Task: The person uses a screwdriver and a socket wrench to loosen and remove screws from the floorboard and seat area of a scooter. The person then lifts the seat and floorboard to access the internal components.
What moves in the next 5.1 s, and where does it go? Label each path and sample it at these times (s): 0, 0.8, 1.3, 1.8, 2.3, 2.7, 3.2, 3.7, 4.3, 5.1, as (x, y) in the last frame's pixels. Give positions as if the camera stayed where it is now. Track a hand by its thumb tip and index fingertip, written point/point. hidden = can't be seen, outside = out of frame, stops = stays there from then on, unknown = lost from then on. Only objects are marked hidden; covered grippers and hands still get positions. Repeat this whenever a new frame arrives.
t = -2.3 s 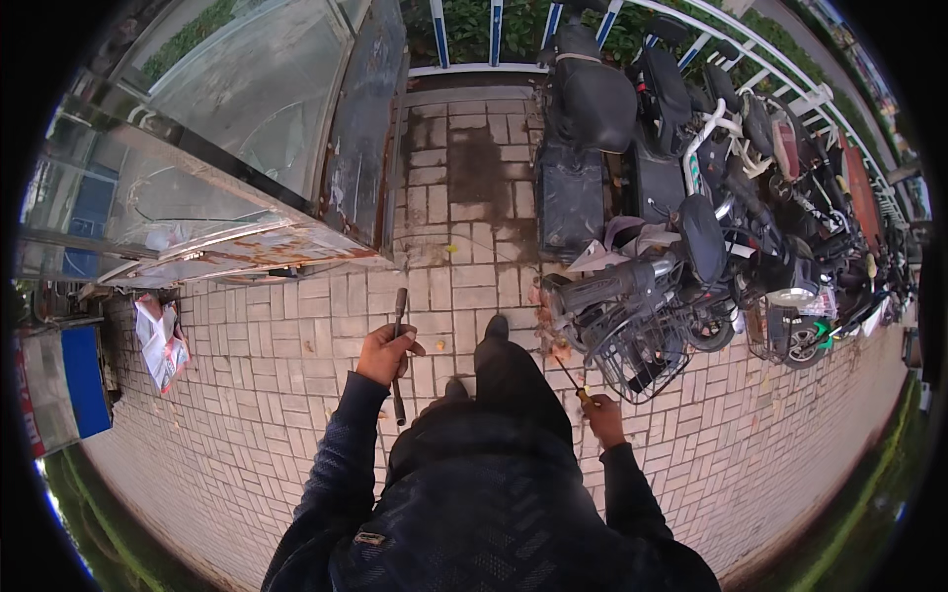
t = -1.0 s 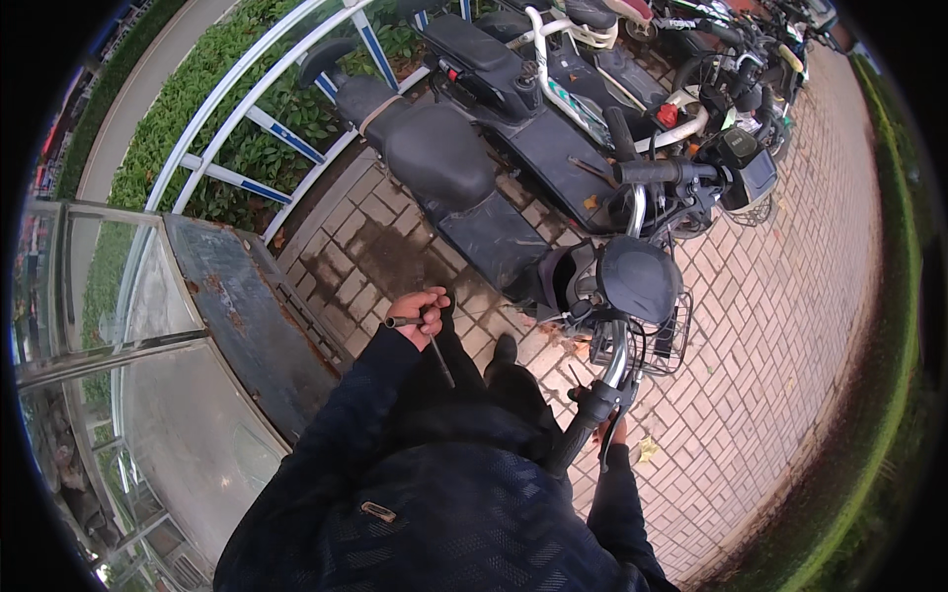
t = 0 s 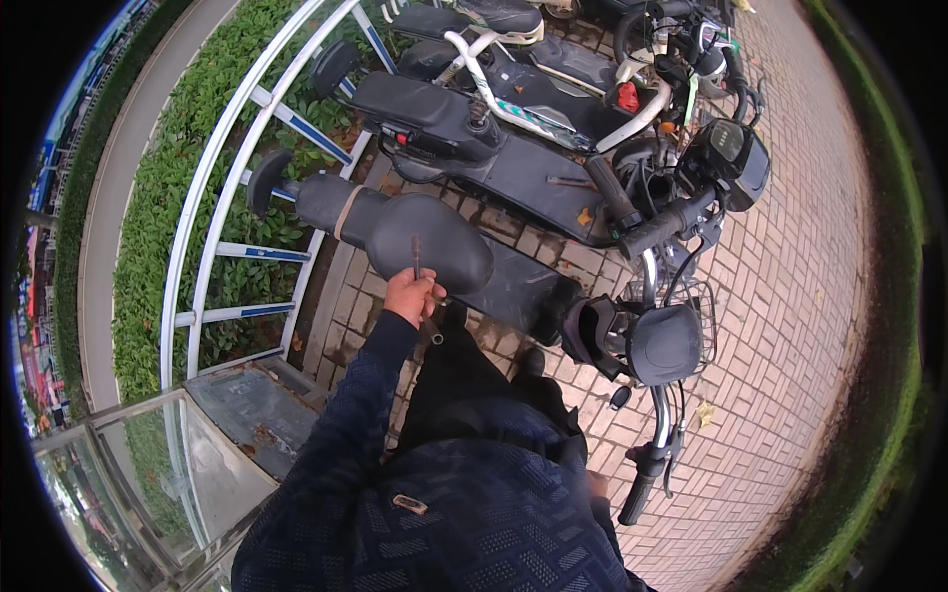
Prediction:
yellow-handled screwdriver: hidden (528, 363) (515, 331) (492, 278) (494, 267) (492, 261) (490, 251) (490, 243) (493, 244) (499, 248)
three-way metal socket wrench: (422, 292) (410, 245) (398, 235) (393, 235) (397, 235) (400, 236) (401, 238) (402, 238) (402, 240) (354, 214)
left hand: (426, 278)/(433, 276) (427, 223)/(414, 231) (422, 217)/(409, 233) (423, 221)/(408, 235) (425, 226)/(411, 238) (426, 227)/(413, 238) (425, 231)/(412, 240) (427, 231)/(411, 239) (427, 232)/(411, 240) (369, 199)/(363, 201)
right hand: (582, 469)/(583, 471) (533, 395)/(533, 390) (516, 348)/(513, 348) (495, 290)/(494, 289) (500, 277)/(497, 279) (501, 267)/(496, 273) (492, 256)/(495, 264) (497, 256)/(498, 256) (498, 255)/(500, 250) (511, 246)/(505, 254)

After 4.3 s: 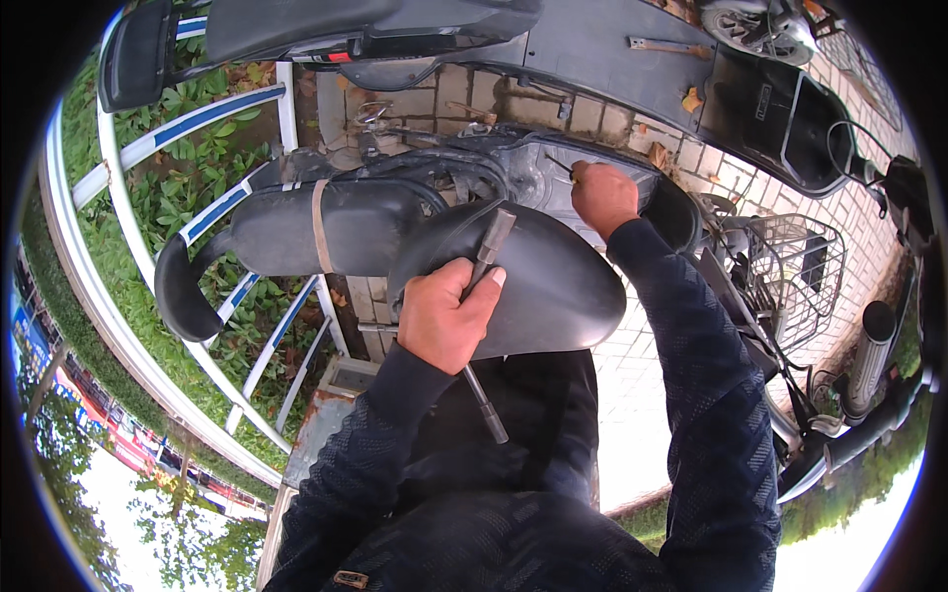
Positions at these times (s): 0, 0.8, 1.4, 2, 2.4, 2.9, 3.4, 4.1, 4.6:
yellow-handled screwdriver: (569, 169) (580, 172) (575, 177) (571, 176) (570, 174) (569, 174) (562, 177) (583, 182) (576, 177)
three-way metal socket wrench: (459, 318) (333, 228) (355, 189) (356, 187) (355, 187) (355, 187) (361, 186) (375, 184) (361, 184)
left hand: (497, 278)/(475, 308) (342, 190)/(334, 195) (380, 182)/(377, 169) (380, 181)/(378, 171) (379, 180)/(376, 171) (378, 177)/(376, 169) (393, 186)/(386, 181) (409, 180)/(402, 178) (396, 183)/(388, 179)
right hand: (584, 189)/(583, 176) (600, 171)/(591, 181) (588, 185)/(581, 197) (585, 194)/(598, 190) (579, 194)/(592, 177) (583, 199)/(587, 173) (582, 210)/(566, 184) (587, 196)/(598, 188) (576, 186)/(593, 180)

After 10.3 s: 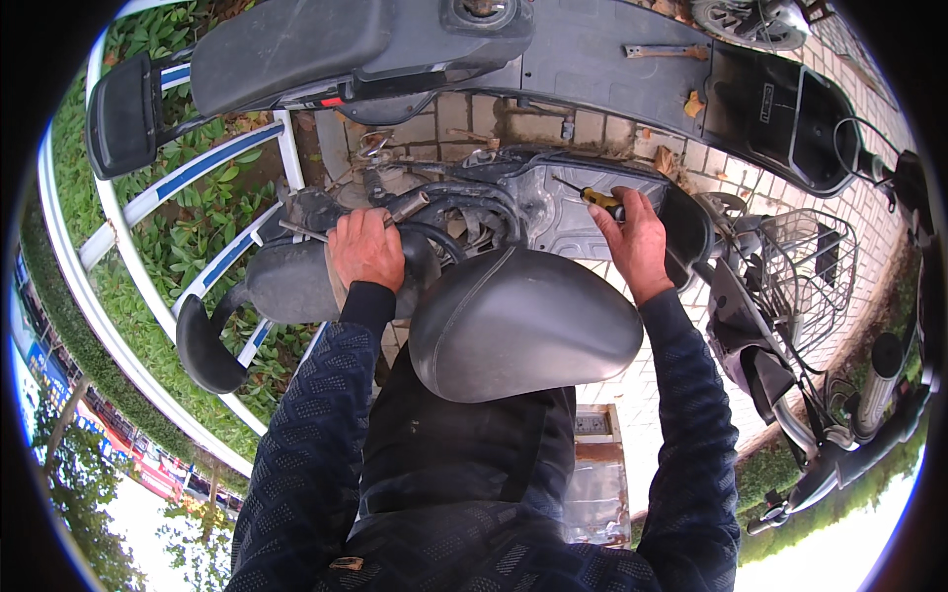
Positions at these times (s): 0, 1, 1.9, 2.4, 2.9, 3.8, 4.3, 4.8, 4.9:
yellow-handled screwdriver: (585, 192) (589, 198) (615, 208) (613, 119) (612, 136) (661, 146) (546, 189) (537, 180) (537, 170)
gray metal floorboard cover: (579, 212) (579, 212) (579, 212) (579, 212) (579, 212) (579, 212) (579, 212) (598, 206) (598, 206)
right hand: (602, 207)/(613, 198) (610, 218)/(606, 206) (646, 238)/(651, 222) (635, 155)/(642, 148) (641, 168)/(622, 178) (640, 196)/(632, 184) (563, 198)/(560, 170) (565, 185)/(561, 170) (561, 183)/(559, 170)

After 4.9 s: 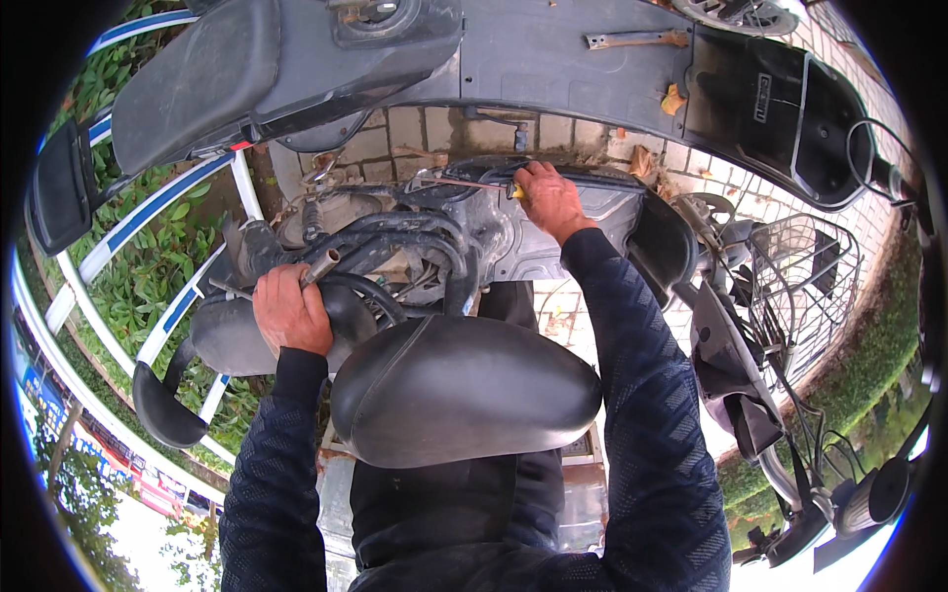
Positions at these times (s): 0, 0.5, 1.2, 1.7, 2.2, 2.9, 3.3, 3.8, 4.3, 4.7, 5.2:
yellow-handled screwdriver: (493, 186) (509, 247) (519, 285) (508, 179) (533, 196) (541, 212) (573, 185) (568, 202) (508, 256) (505, 246) (522, 242)
three-way metal socket wrench: (289, 293) (288, 292) (287, 292) (288, 290) (287, 292) (290, 288) (293, 287) (298, 282) (299, 280) (298, 279) (302, 272)
gray metal floorboard cover: (560, 226) (579, 258) (590, 272) (576, 225) (557, 227) stops
left hand: (310, 281)/(306, 267) (309, 283)/(306, 268) (308, 284)/(305, 268) (305, 281)/(304, 268) (307, 284)/(305, 269) (310, 282)/(307, 271) (315, 281)/(311, 269) (322, 277)/(316, 267) (319, 277)/(315, 264) (317, 273)/(313, 263) (329, 264)/(322, 257)
right hand: (521, 199)/(518, 184) (540, 258)/(536, 238) (547, 296)/(547, 278) (533, 200)/(542, 183) (558, 212)/(557, 183) (560, 224)/(564, 210) (554, 215)/(563, 220) (582, 244)/(589, 218) (517, 353)/(546, 300) (503, 346)/(543, 299) (515, 327)/(553, 283)

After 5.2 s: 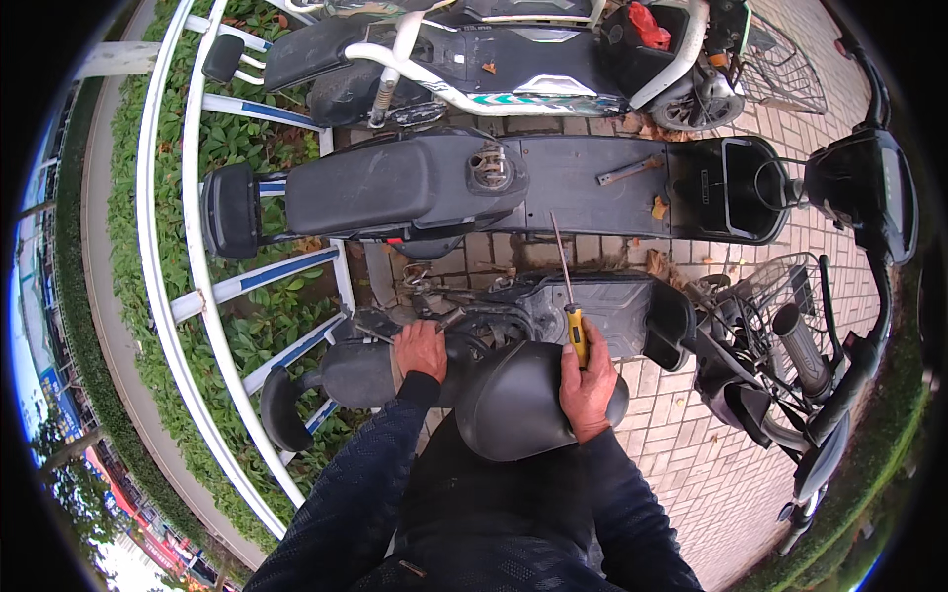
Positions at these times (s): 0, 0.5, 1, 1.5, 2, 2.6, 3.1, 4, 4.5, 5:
yellow-handled screwdriver: (570, 299) (570, 299) (595, 285) (602, 158) (584, 144) (653, 172) (622, 274) (612, 228) (547, 218) (569, 260)
three-way metal socket wrench: (419, 336) (390, 211) (399, 181) (395, 180) (396, 179) (395, 179) (393, 182) (397, 178) (405, 180) (408, 247)
rusty metal bracket: (630, 169) (630, 169) (630, 169) (630, 169) (630, 169) (626, 178) (607, 298) (580, 294) hidden hidden
left hand: (440, 332)/(435, 328) (409, 185)/(396, 188) (415, 151)/(407, 141) (410, 156)/(404, 145) (408, 158)/(403, 144) (407, 156)/(402, 142) (408, 154)/(402, 142) (415, 154)/(408, 144) (419, 160)/(413, 148) (413, 215)/(423, 216)
right hand: (571, 348)/(588, 320) (573, 346)/(588, 320) (604, 327)/(602, 308) (579, 176)/(587, 183) (579, 164)/(591, 167) (636, 172)/(637, 178) (610, 292)/(613, 298) (591, 259)/(594, 258) (529, 260)/(533, 259) (550, 304)/(555, 308)

